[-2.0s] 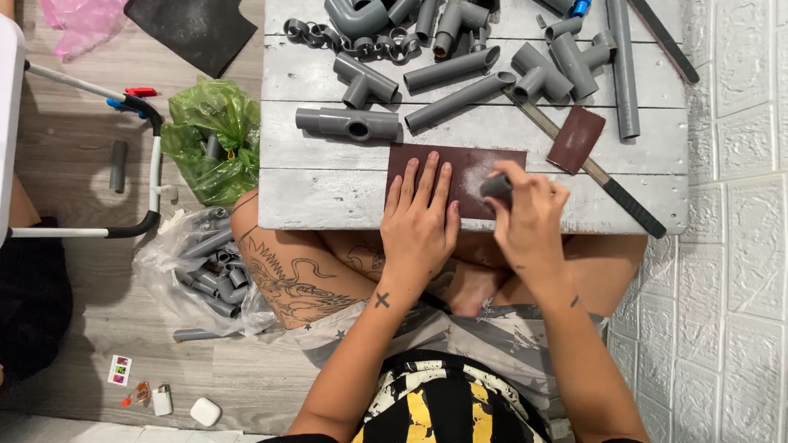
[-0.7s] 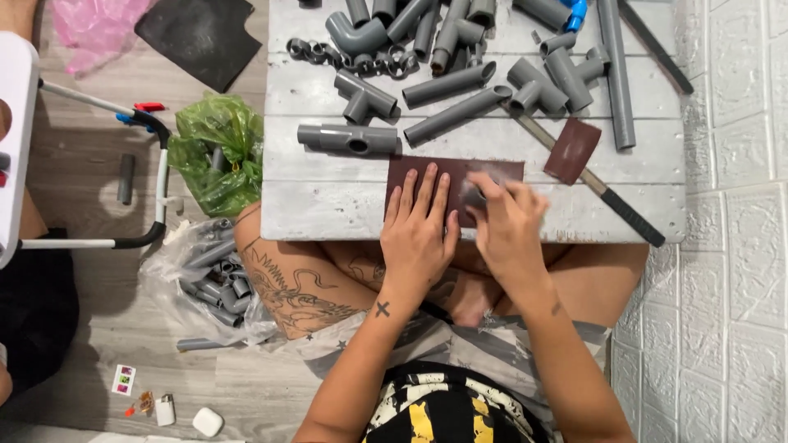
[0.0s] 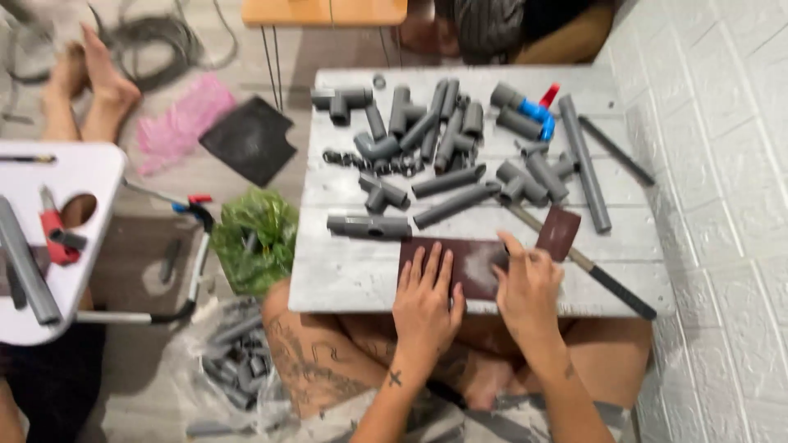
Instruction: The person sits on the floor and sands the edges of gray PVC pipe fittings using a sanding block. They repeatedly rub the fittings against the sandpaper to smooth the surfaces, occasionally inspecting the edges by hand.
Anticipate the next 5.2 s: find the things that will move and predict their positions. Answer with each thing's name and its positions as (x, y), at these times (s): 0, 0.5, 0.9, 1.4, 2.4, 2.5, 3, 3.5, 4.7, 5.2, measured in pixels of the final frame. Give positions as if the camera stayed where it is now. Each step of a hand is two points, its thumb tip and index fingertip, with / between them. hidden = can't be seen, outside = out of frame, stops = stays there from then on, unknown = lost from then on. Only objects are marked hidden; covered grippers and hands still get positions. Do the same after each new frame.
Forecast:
short gray PVC pipe: (501, 260) (491, 260) (483, 256) (475, 257) (539, 302) (553, 319) (519, 309) (497, 300) (451, 264) (466, 275)
small folded brown sandpaper: (558, 233) (558, 233) (558, 233) (558, 233) (558, 233) (558, 233) (558, 233) (558, 233) (557, 238) (480, 244)
left hand: (458, 286)/(451, 252) (457, 283)/(449, 250) (458, 282)/(451, 251) (458, 281)/(451, 250) (457, 279)/(443, 248) (453, 279)/(442, 250) (480, 325)/(479, 288) (485, 311)/(473, 305) (452, 256)/(455, 240) (470, 270)/(483, 261)
right hand: (498, 267)/(502, 235) (489, 276)/(498, 243) (479, 267)/(483, 238) (474, 269)/(475, 238) (501, 321)/(569, 288) (513, 336)/(586, 304) (526, 323)/(524, 282) (507, 302)/(498, 285) (544, 229)/(548, 208) (481, 266)/(475, 247)

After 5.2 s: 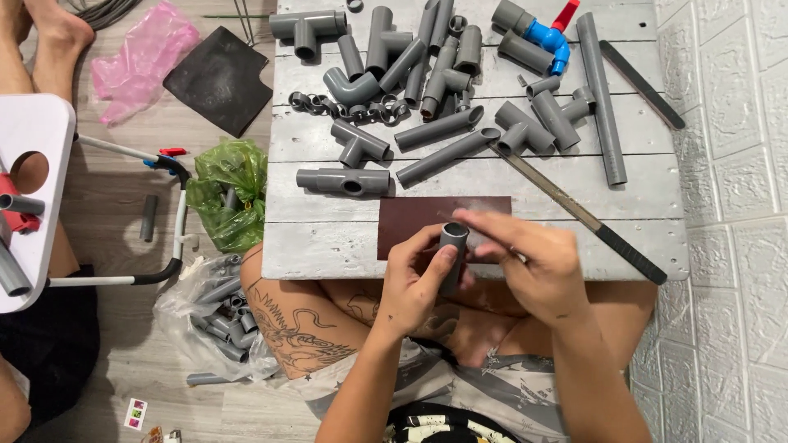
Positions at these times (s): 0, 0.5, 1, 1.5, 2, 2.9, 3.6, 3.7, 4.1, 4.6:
short gray PVC pipe: (451, 252) (443, 254) (425, 243) (421, 249) (432, 258) (437, 262) (425, 262) (435, 269) (429, 269) (412, 265)
small folded brown sandpaper: (465, 221) (439, 229) (431, 230) (443, 231) (455, 232) (451, 248) (444, 248) (444, 244) (436, 241) (423, 244)
left hand: (456, 247)/(471, 235) (444, 252)/(462, 256) (425, 237)/(445, 241) (414, 245)/(434, 251) (426, 248)/(453, 252) (445, 259)/(457, 265) (439, 260)/(433, 244) (455, 270)/(445, 251) (448, 270)/(437, 254) (432, 265)/(425, 249)
right hand: (467, 246)/(460, 224) (453, 258)/(436, 231) (440, 271)/(428, 235) (507, 246)/(461, 210) (461, 259)/(452, 230) (474, 264)/(460, 249) (462, 285)/(449, 251) (462, 274)/(445, 243) (459, 278)/(438, 245) (451, 280)/(426, 246)

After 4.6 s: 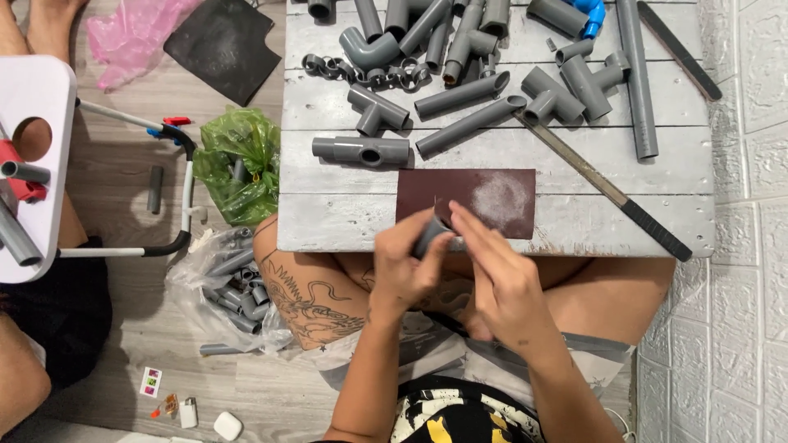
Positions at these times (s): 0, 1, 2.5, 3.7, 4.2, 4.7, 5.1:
short gray PVC pipe: (431, 236) (444, 229) (502, 209) (497, 213) (499, 206) (497, 200) (497, 184)
small folded brown sandpaper: (446, 213) (582, 129) (575, 137) stops
left hand: (452, 235)/(445, 220) (442, 223)/(464, 193) (461, 222)/(457, 191) (470, 217)/(463, 191) stops
right hand: (475, 250)/(450, 215) (524, 200)/(545, 154) (497, 221)/(508, 185) (485, 224)/(487, 191) (485, 218)/(490, 183) (482, 213)/(490, 178) (484, 193)/(491, 158)

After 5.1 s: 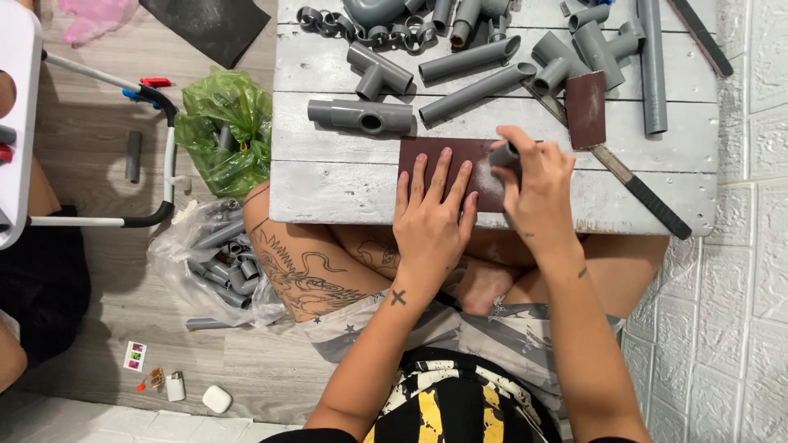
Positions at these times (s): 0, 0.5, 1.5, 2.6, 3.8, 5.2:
short gray PVC pipe: (504, 156) (506, 166) (523, 171) (506, 159) (509, 176) (501, 179)
right hand: (489, 166)/(500, 129) (490, 177)/(501, 141) (503, 181)/(523, 142) (489, 172)/(504, 135) (499, 192)/(506, 159) (497, 194)/(499, 160)

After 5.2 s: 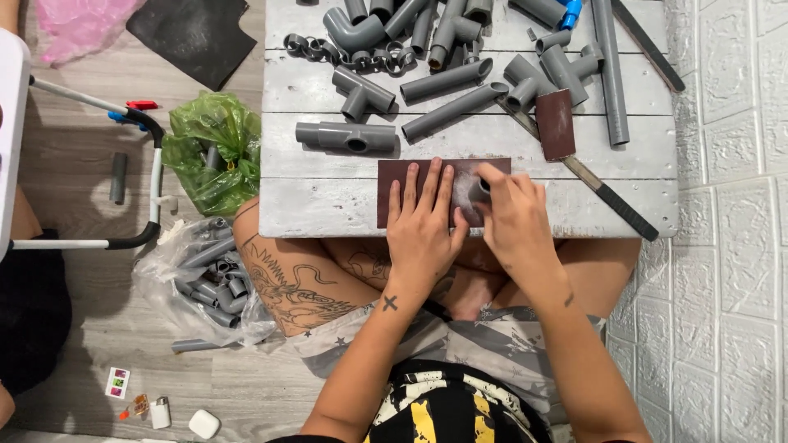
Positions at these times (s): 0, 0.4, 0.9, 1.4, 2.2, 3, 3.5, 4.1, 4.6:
short gray PVC pipe: (480, 191) (486, 199) (478, 178) (471, 173) (467, 181) (477, 200) stops
right hand: (478, 205)/(477, 173) (482, 216)/(485, 183) (468, 191)/(477, 161) (465, 187)/(470, 154) (461, 195)/(464, 162) (470, 214)/(475, 182) (479, 214)/(485, 180) stops

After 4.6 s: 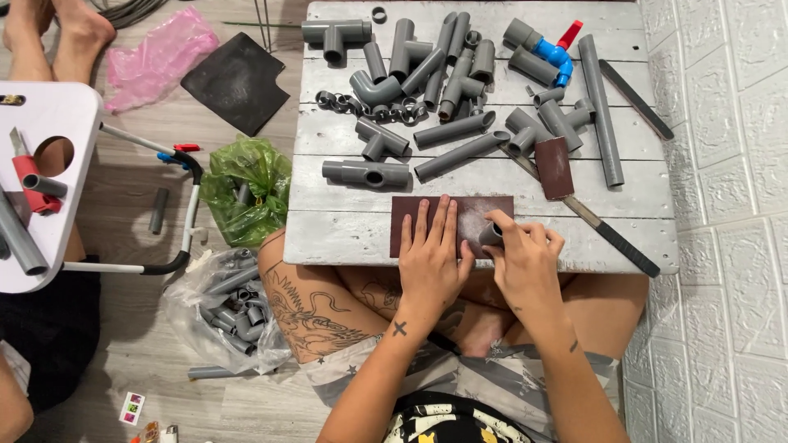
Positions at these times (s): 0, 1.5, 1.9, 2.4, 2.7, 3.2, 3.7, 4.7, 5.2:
short gray PVC pipe: (491, 234) (478, 218) (478, 218) (482, 219) (483, 224) (483, 222) (472, 224) (489, 221) (478, 229)
right hand: (487, 250)/(489, 215) (474, 230)/(477, 194) (474, 230)/(476, 194) (478, 233)/(480, 198) (478, 237)/(481, 204) (475, 232)/(485, 201) (468, 235)/(468, 203) (484, 231)/(487, 199) (473, 243)/(477, 211)

